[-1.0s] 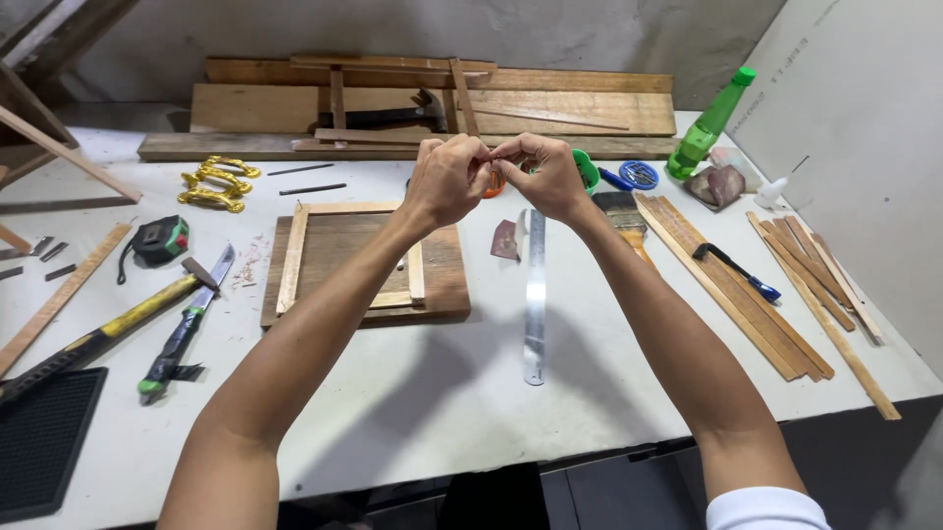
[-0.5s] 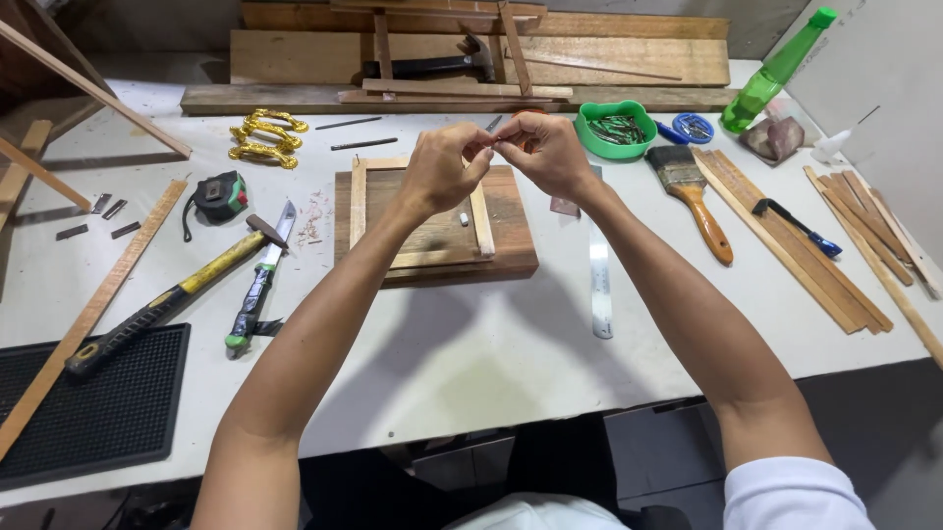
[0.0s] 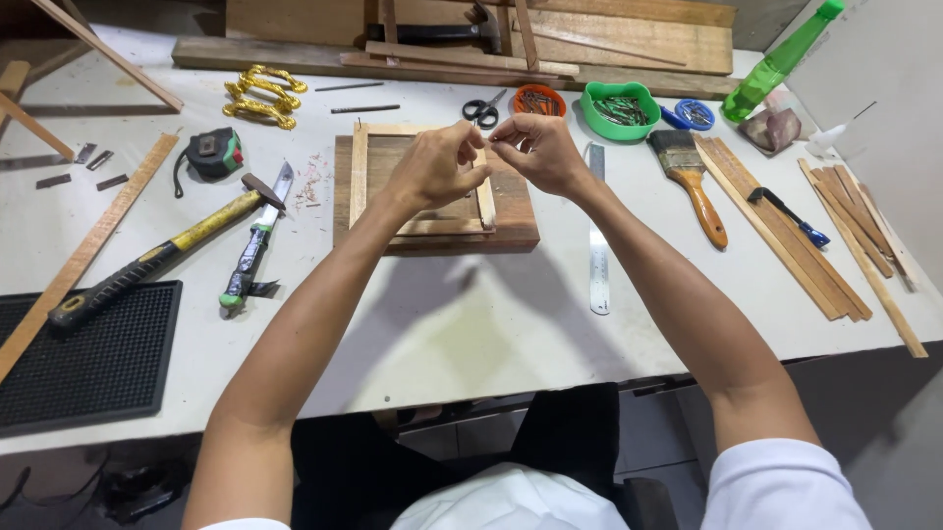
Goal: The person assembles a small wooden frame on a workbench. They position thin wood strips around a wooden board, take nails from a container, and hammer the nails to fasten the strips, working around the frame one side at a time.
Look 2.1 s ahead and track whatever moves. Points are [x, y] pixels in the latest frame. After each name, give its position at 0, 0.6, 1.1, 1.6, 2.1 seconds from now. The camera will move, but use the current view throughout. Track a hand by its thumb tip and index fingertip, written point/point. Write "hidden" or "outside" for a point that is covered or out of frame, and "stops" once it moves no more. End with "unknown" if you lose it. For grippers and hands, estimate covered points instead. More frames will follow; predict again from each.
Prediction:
small metal nail: [488, 143] [484, 195] [485, 198] [484, 213] [484, 214]
left hand: [486, 170]/[476, 150] [478, 216]/[474, 207] [481, 219]/[473, 215] [483, 224]/[477, 219] [490, 208]/[475, 207]
right hand: [493, 145]/[493, 142] [489, 190]/[488, 187] [490, 192]/[488, 189] [489, 208]/[490, 209] [491, 211]/[486, 210]

